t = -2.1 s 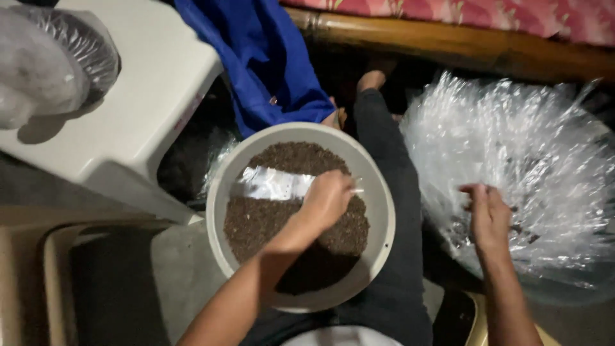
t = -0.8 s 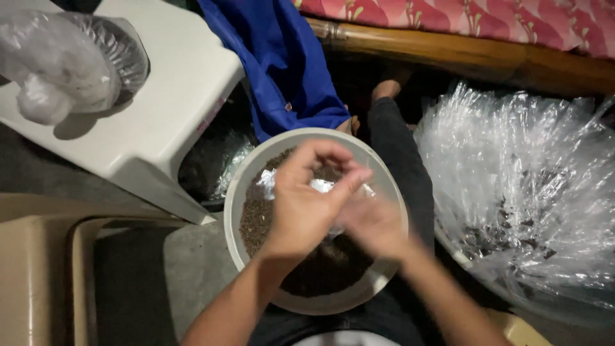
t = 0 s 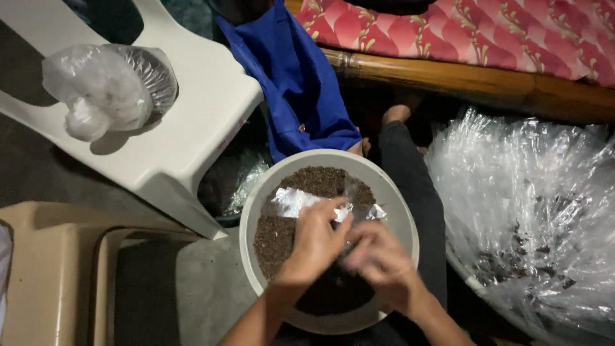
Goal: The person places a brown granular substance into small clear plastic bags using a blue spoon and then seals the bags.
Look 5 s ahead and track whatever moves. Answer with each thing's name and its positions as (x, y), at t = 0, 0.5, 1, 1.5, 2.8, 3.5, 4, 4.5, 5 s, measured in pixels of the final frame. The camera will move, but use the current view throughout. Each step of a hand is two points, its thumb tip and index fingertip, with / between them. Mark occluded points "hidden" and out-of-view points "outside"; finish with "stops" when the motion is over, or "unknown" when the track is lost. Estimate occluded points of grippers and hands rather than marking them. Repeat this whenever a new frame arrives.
small blue plastic spoon: hidden (380, 224) (405, 233) hidden (391, 238) (381, 224) (374, 214) (350, 231) hidden
small clear plastic bag: (346, 235) (359, 224) (367, 229) (360, 228) (363, 243) (540, 208) hidden hidden hidden
small clear plastic bag: hidden hidden hidden hidden hidden (377, 203) (356, 231) (337, 258) (353, 248)
left hand: (345, 216)/(349, 202) (348, 220)/(353, 216) (368, 254)/(364, 216) (351, 207)/(356, 204) (367, 245)/(366, 232) (379, 213)/(386, 198) (376, 202)/(379, 198) (342, 234)/(333, 231) (370, 208)/(359, 193)
right hand: (363, 258)/(355, 250) (372, 224)/(366, 222) (377, 229)/(389, 196) (383, 252)/(391, 222) (372, 234)/(369, 224) (541, 218)/(546, 220) (361, 221)/(358, 202) (357, 214)/(354, 227) (381, 220)/(376, 227)

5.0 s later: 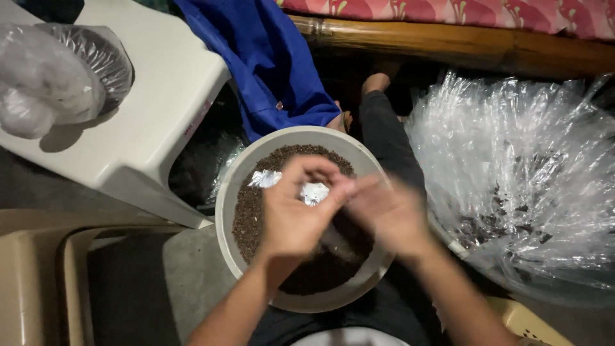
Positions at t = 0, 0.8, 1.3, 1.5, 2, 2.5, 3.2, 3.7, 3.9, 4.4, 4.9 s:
small blue plastic spoon: hidden hidden (369, 202) (378, 207) (371, 216) hidden hidden hidden (336, 196) (371, 192) (398, 191)
small clear plastic bag: (335, 234) (331, 218) (347, 207) (351, 211) (346, 220) (366, 182) (457, 174) hidden hidden hidden hidden
small clear plastic bag: hidden hidden hidden hidden hidden hidden (309, 205) (339, 235) (328, 198) (333, 253) (325, 232)
left hand: (351, 191)/(339, 175) (326, 181)/(328, 179) (343, 200)/(346, 194) (347, 211)/(349, 208) (348, 215)/(350, 220) (315, 180)/(313, 175) (349, 205)/(356, 205) (366, 190)/(368, 187) (333, 195)/(316, 180) (354, 240)/(343, 229) (357, 168)/(343, 155)
right hand: (365, 201)/(360, 208) (341, 248)/(340, 237) (355, 200)/(359, 199) (356, 214)/(353, 209) (354, 217)/(350, 201) (409, 211)/(414, 211) (484, 179)/(458, 185) (350, 202)/(342, 188) (337, 197)/(335, 199) (376, 176)/(367, 188) (359, 194)/(357, 192)

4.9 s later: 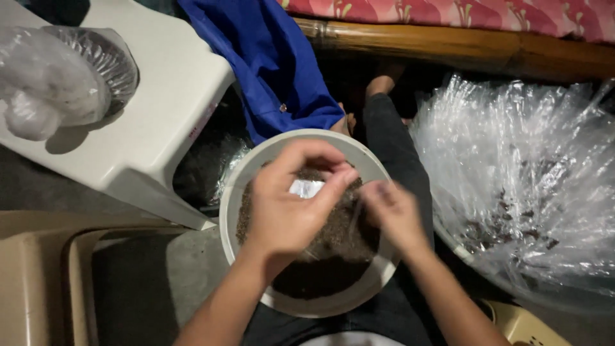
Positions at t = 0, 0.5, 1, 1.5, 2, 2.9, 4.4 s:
small blue plastic spoon: (403, 191) (430, 189) (425, 190) hidden hidden (342, 221) (363, 223)
small clear plastic bag: (329, 235) (338, 241) (338, 230) (337, 231) (329, 223) (324, 230) (342, 225)
left hand: (362, 170)/(347, 156) (359, 190)/(357, 185) (369, 181)/(371, 175) (363, 186)/(352, 189) (332, 199)/(328, 186) (344, 206)/(332, 205) (337, 220)/(341, 211)
right hand: (363, 195)/(361, 192) (415, 182)/(407, 179) (409, 185)/(406, 174) (335, 215)/(332, 200) (336, 229)/(336, 210) (318, 226)/(314, 213) (347, 228)/(343, 224)

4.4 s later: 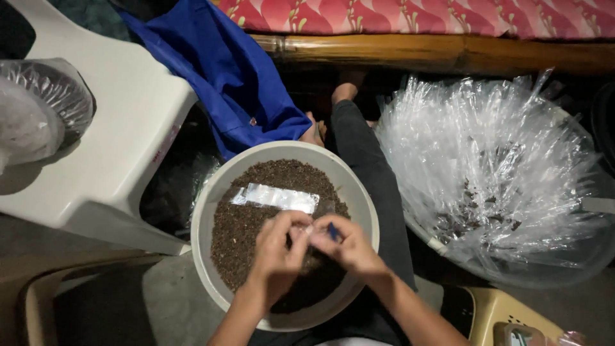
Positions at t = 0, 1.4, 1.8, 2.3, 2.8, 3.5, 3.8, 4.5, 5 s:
small blue plastic spoon: (332, 232) hidden hidden hidden (342, 195) hidden hidden (346, 208) (338, 233)
small clear plastic bag: (311, 235) (336, 210) (452, 172) hidden hidden hidden hidden hidden hidden
small clear plastic bag: hidden hidden (305, 204) (304, 214) (307, 270) (304, 228) (305, 219) (325, 221) (319, 235)
left hand: (305, 231)/(309, 222) (286, 157)/(291, 160) (323, 204)/(323, 202) (298, 205)/(279, 194) (319, 243)/(307, 239) (322, 227)/(312, 200) (314, 216)/(302, 192) (309, 232)/(320, 225) (309, 228)/(312, 227)
right hand: (317, 238)/(314, 235) (377, 236)/(373, 234) (466, 182)/(462, 185) (304, 215)/(302, 212) (342, 174)/(336, 186) (318, 208)/(318, 202) (326, 215)/(327, 202) (336, 219)/(327, 209) (320, 239)/(318, 230)

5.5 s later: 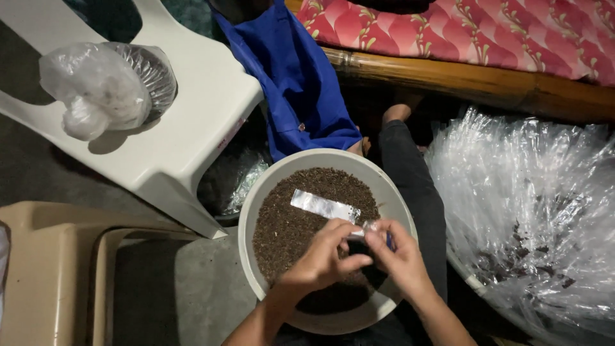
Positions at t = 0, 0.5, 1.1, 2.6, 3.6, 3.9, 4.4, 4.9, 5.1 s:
small blue plastic spoon: (389, 239) (380, 239) hidden hidden (409, 200) (404, 203) (395, 208) (385, 215) (389, 218)
stack of empty clear plastic bags: (325, 207) (325, 207) (325, 207) (337, 217) (308, 201) stops
small clear plastic bag: (361, 234) (359, 239) (380, 194) hidden hidden hidden hidden hidden hidden
small clear plastic bag: hidden hidden hidden hidden (338, 205) (306, 193) (358, 239) (348, 269) (358, 274)
left hand: (363, 252)/(363, 242) (358, 224)/(362, 228) (315, 178)/(317, 177) (321, 224)/(313, 225) (376, 220)/(375, 220) (362, 209)/(362, 207) (368, 221)/(368, 214) (360, 244)/(350, 236) (379, 249)/(367, 232)
right hand: (370, 241)/(365, 235) (364, 235)/(358, 225) (439, 230)/(435, 221) (362, 220)/(362, 213) (405, 217)/(413, 196) (423, 195)/(413, 195) (354, 228)/(349, 223) (389, 196)/(383, 209) (399, 202)/(389, 209)

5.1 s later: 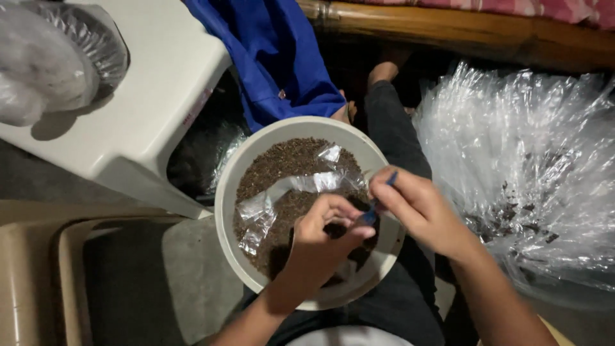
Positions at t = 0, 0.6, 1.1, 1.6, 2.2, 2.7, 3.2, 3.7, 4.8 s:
small blue plastic spoon: (378, 200) hidden hidden (373, 207) (464, 205) (532, 204) hidden hidden hidden
small clear plastic bag: (345, 262) (347, 213) (336, 210) (343, 211) (326, 180) (516, 179) hidden hidden hidden
small clear plastic bag: hidden hidden hidden hidden hidden (349, 186) (343, 216) (338, 209) (332, 239)
left hand: (367, 235)/(354, 217) (373, 221)/(367, 187) (338, 200)/(345, 188) (349, 206)/(350, 198) (306, 136)/(308, 139) (349, 192)/(352, 190) (359, 191)/(365, 184) (349, 195)/(351, 185) (369, 188)/(346, 168)
right hand: (387, 182)/(377, 190) (386, 200)/(371, 192) (352, 221)/(353, 224) (350, 210)/(352, 200) (361, 228)/(359, 230) (514, 198)/(525, 192) (343, 202)/(336, 189) (339, 201)/(330, 185) (369, 202)/(359, 204)

